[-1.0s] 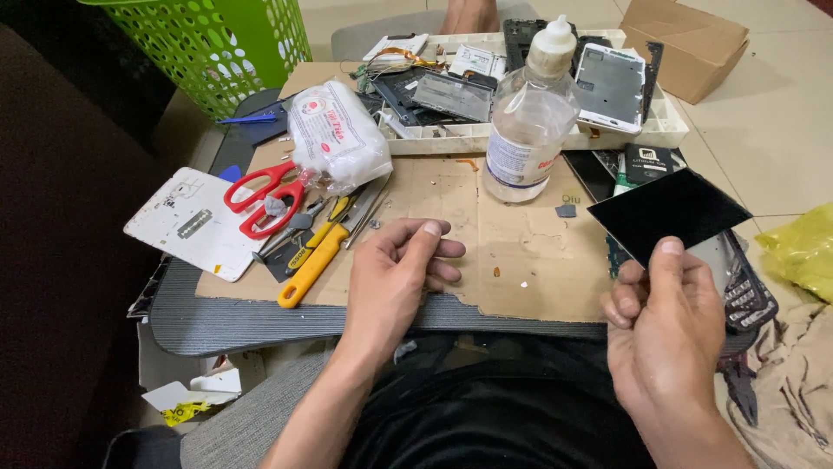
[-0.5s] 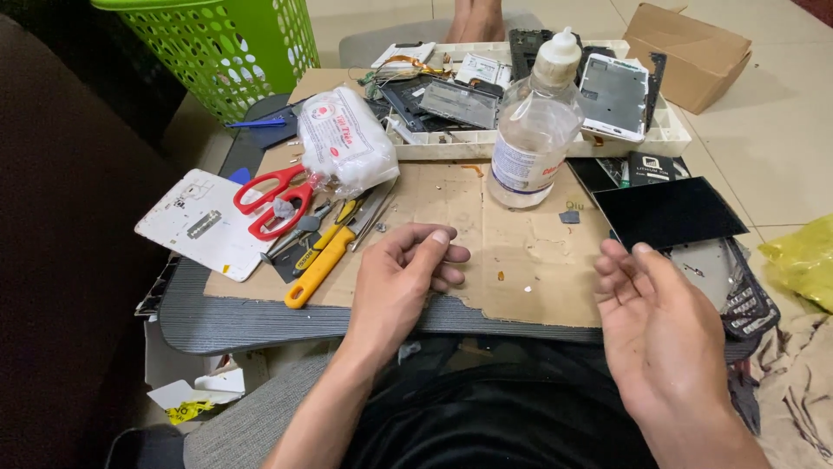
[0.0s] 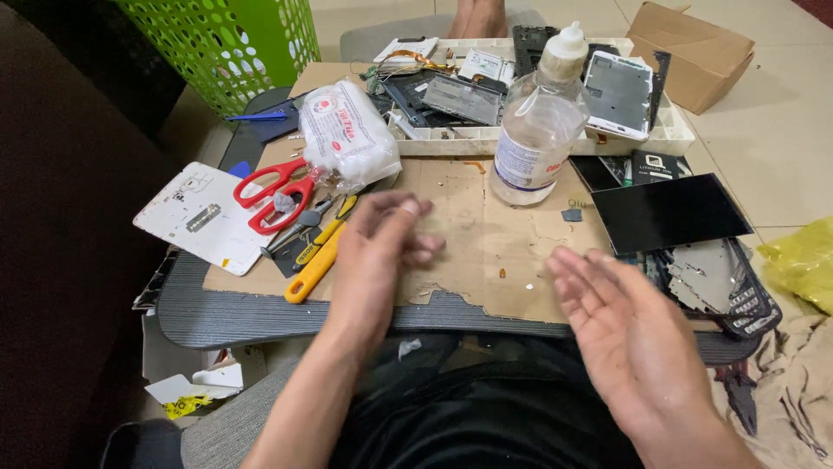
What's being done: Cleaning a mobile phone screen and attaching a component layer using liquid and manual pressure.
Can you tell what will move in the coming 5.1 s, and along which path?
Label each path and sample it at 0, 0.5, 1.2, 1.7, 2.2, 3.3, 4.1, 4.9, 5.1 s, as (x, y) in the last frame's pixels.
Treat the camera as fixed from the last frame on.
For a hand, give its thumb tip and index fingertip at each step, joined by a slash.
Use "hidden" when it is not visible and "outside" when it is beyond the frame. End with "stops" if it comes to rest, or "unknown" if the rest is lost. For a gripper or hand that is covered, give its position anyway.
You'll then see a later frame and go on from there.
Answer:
blue-gray phone panel: hidden hidden hidden (397, 36) (406, 35) (413, 189) (420, 196) stops
small black and blue camera cover: hidden hidden hidden hidden (421, 90) (492, 219) (490, 236) stops
left hand: (410, 209)/(413, 198) (363, 168)/(384, 160) (420, 108)/(436, 117) (448, 84)/(426, 57) (393, 77)/(384, 49) (392, 218)/(389, 211) (468, 237)/(466, 225) (467, 248)/(467, 233) (471, 251)/(471, 235)
right hand: (610, 265)/(585, 260) (500, 261)/(476, 254) (500, 259)/(477, 256) (500, 258)/(478, 253) (501, 257)/(478, 253) (500, 234)/(504, 234) (503, 233)/(496, 227) (512, 230)/(502, 214) (480, 245)/(500, 213)

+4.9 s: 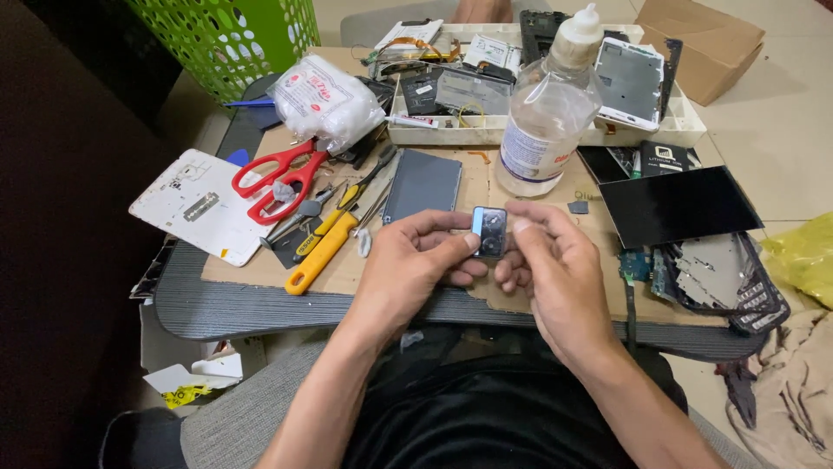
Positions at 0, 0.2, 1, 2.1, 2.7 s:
small black and blue camera cover: (488, 232) (492, 234) (497, 248) (490, 237) (481, 235)
left hand: (470, 242)/(470, 226) (475, 245)/(475, 228) (479, 248)/(484, 234) (481, 239)/(484, 243) (463, 229)/(478, 233)
right hand: (517, 223)/(506, 207) (484, 239)/(505, 206) (537, 207)/(513, 242) (501, 236)/(495, 235) (505, 236)/(496, 231)

